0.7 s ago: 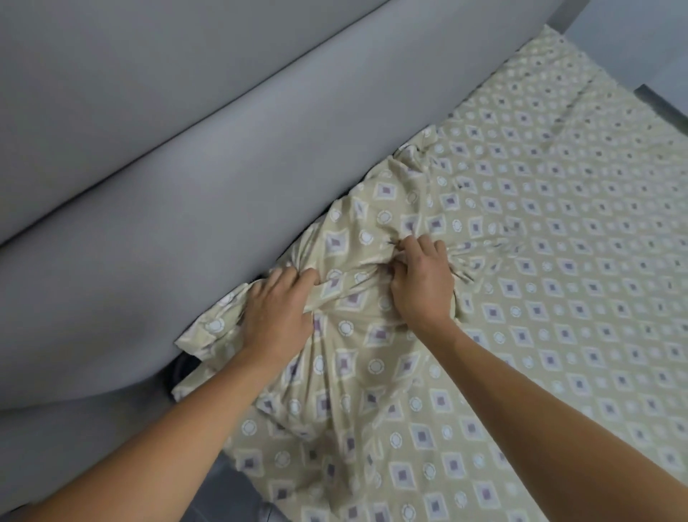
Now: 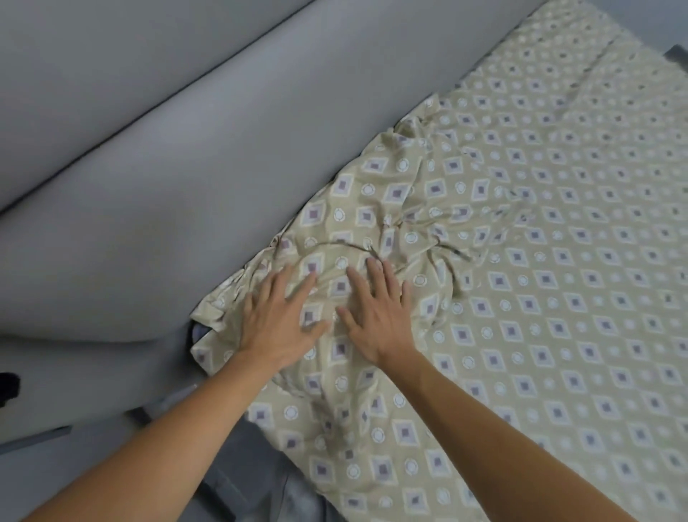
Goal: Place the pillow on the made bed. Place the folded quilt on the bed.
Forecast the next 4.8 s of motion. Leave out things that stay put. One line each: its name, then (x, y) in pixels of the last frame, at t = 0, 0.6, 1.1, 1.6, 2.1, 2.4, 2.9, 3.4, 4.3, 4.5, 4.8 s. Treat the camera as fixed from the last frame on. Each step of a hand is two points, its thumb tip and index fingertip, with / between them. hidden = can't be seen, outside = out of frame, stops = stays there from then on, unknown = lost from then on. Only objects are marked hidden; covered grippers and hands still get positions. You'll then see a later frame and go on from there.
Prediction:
beige diamond-patterned pillow: (335, 253) (354, 125) stops

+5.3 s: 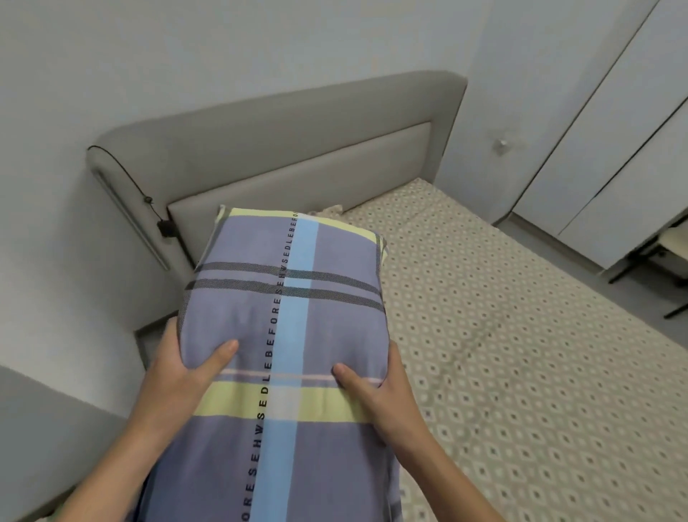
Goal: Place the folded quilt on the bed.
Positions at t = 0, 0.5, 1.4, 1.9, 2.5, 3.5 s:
purple plaid pillow: (282, 390) (273, 278) (330, 221) (328, 249) (384, 200) (390, 211)
left hand: (244, 343)/(216, 317) (255, 225)/(240, 201) (322, 188)/(324, 180) (323, 232)/(322, 216) (372, 184)/(375, 169) (353, 234)/(361, 215)
right hand: (335, 369)/(364, 337) (302, 263)/(335, 246) (348, 207)/(361, 213) (335, 240)/(357, 243) (391, 197)/(410, 198) (364, 235)/(382, 230)

